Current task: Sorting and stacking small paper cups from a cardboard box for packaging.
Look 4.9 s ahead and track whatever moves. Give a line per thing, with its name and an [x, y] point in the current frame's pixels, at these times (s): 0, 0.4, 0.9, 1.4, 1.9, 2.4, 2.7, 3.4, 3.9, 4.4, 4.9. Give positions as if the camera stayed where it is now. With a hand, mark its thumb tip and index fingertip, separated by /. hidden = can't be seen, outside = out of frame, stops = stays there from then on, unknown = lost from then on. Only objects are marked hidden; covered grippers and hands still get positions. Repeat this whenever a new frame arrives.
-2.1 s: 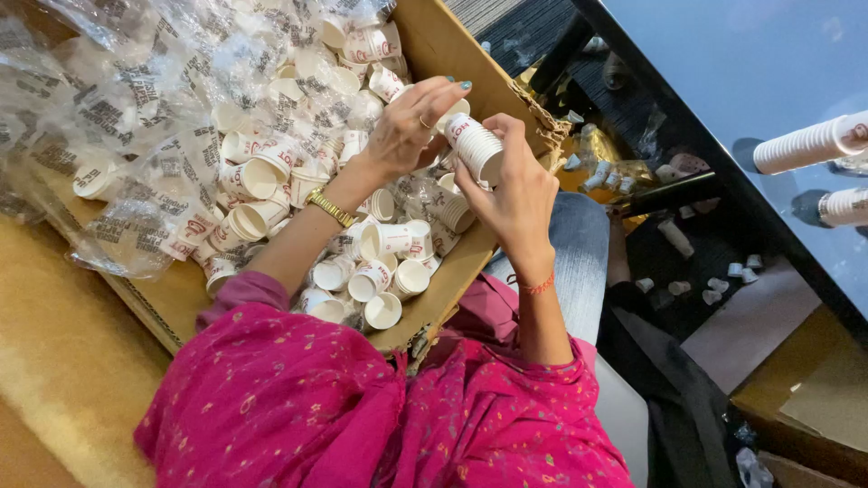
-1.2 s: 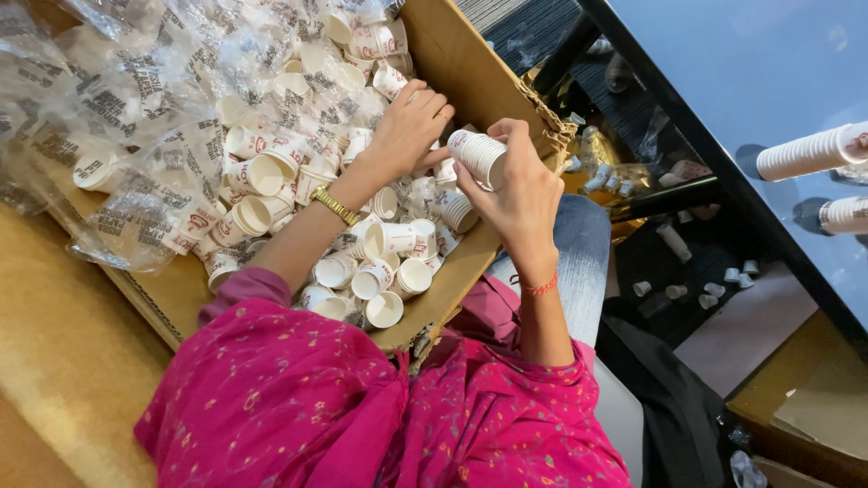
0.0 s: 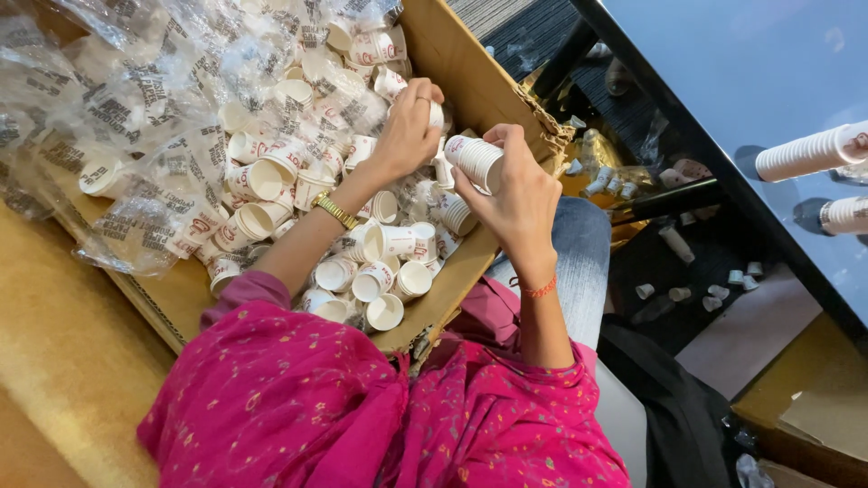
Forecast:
small white paper cup: [433, 115] [443, 117] [444, 109] [433, 83] hidden hidden hidden hidden hidden hidden hidden
small white paper cup: hidden hidden hidden hidden hidden hidden hidden [442, 109] [442, 94] [461, 116] [479, 124]
left hand: [430, 125]/[435, 97] [447, 121]/[447, 95] [451, 121]/[445, 88] [446, 97]/[430, 57] [462, 146]/[474, 115] [473, 157]/[479, 131] [462, 153]/[465, 104] [442, 122]/[441, 114] [442, 116]/[442, 103] [460, 135]/[458, 103] [471, 153]/[470, 128]

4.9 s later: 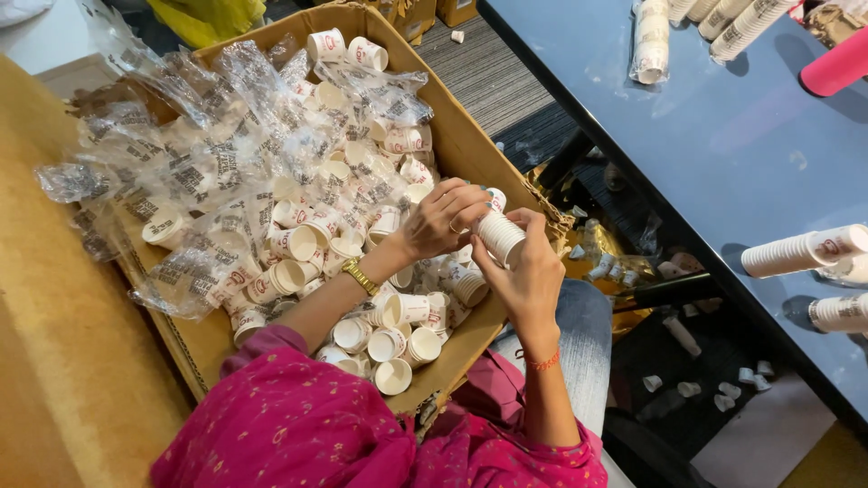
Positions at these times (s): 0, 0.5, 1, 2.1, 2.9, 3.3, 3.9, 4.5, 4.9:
left hand: [483, 225]/[483, 204] [486, 227]/[485, 210] [487, 233]/[486, 213] [469, 199]/[443, 179] [457, 193]/[445, 189] [445, 192]/[445, 185] [443, 187]/[447, 175] [449, 189]/[455, 172] [451, 195]/[458, 185]

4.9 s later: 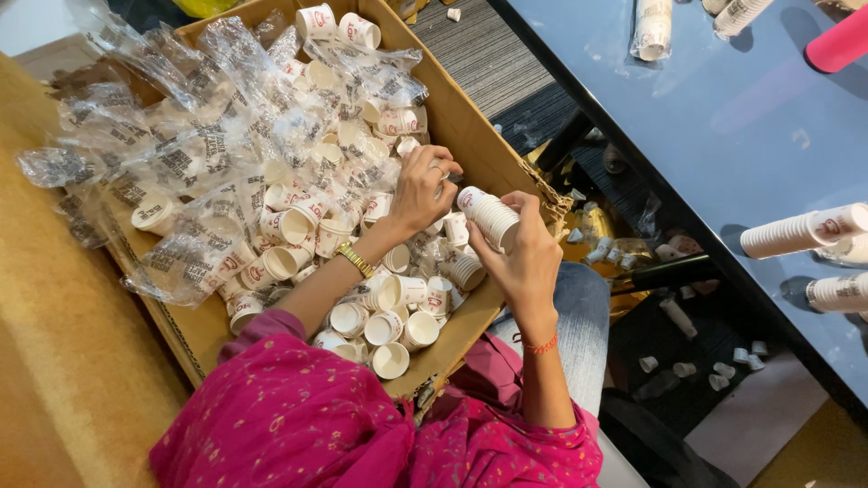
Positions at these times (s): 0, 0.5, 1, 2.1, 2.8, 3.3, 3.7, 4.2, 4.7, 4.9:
small white paper cup: [442, 175] [455, 174] [470, 194] hidden hidden hidden hidden hidden hidden hidden
small white paper cup: hidden hidden hidden hidden [447, 187] [464, 180] [459, 172] [461, 179] [462, 191] [456, 196]
left hand: [448, 181]/[455, 171] [464, 188]/[468, 161] [478, 221]/[489, 212] [452, 194]/[444, 176] [447, 178]/[449, 170] [459, 193]/[445, 188] [448, 178]/[449, 158] [443, 178]/[453, 162] [456, 188]/[472, 177] [455, 188]/[467, 185]

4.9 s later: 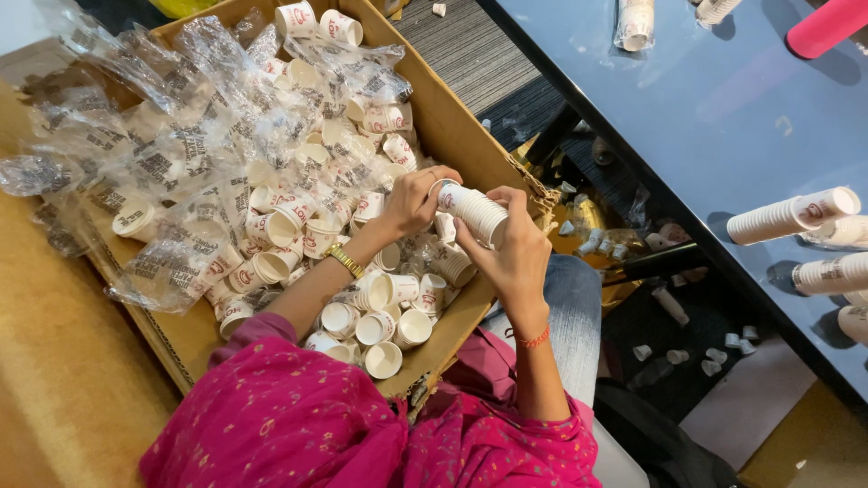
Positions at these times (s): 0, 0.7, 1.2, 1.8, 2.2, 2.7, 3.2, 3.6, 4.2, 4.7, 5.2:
left hand: [440, 183]/[454, 180] [437, 186]/[445, 170] [431, 174]/[434, 154] [444, 191]/[437, 174] [448, 186]/[435, 152] [440, 184]/[439, 165] [442, 185]/[451, 174] [446, 196]/[450, 179] [465, 206]/[455, 173] [460, 201]/[462, 191] [461, 203]/[464, 197]

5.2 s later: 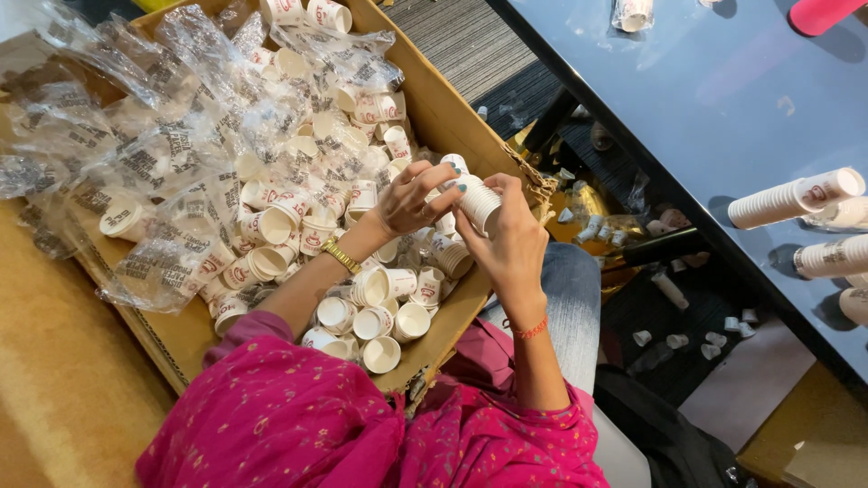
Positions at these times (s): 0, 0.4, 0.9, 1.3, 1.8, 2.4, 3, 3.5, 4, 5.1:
stack of nested white paper cups: [476, 202] [479, 207] [472, 206] [466, 202] [469, 205] [471, 204] [472, 204] [480, 204] [475, 196] [463, 191]
small white paper cup: [453, 167] [461, 189] hidden hidden hidden hidden hidden hidden hidden hidden
left hand: [456, 194]/[459, 187] [459, 206]/[463, 205] [465, 199]/[460, 167] [435, 195]/[430, 159] [438, 196]/[434, 160] [445, 187]/[431, 154] [454, 191]/[460, 167] [456, 197]/[460, 184] [456, 188]/[452, 164] [436, 193]/[431, 189]

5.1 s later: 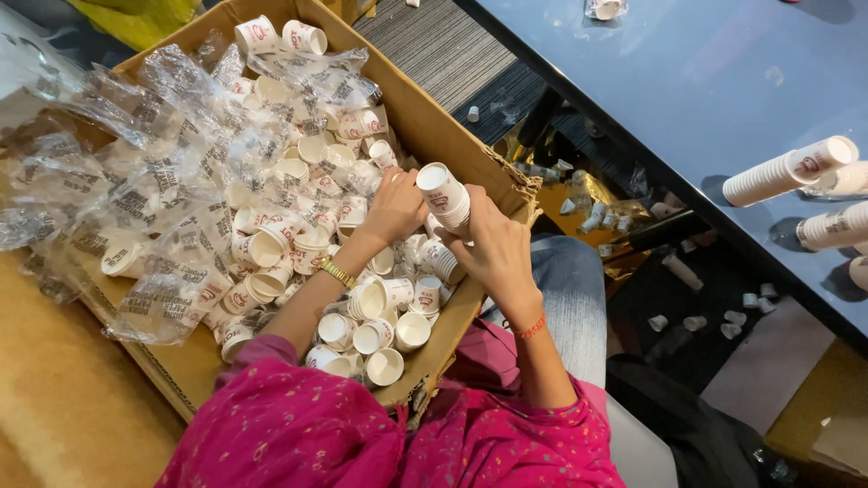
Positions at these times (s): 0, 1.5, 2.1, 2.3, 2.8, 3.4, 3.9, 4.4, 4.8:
small white paper cup: hidden hidden [419, 156] [413, 160] [394, 174] [427, 191] hidden hidden hidden
left hand: [425, 200]/[420, 196] [402, 189]/[403, 176] [410, 165]/[407, 153] [412, 165]/[404, 163] [411, 191]/[385, 166] [453, 224]/[437, 178] [390, 162]/[398, 146] [425, 201]/[416, 185] [417, 159]/[397, 142]
right hand: [443, 231]/[462, 193] [440, 234]/[460, 192] [439, 233]/[460, 192] [439, 232]/[460, 192] [438, 233]/[461, 200] [440, 246]/[465, 211] [445, 233]/[461, 193] stops

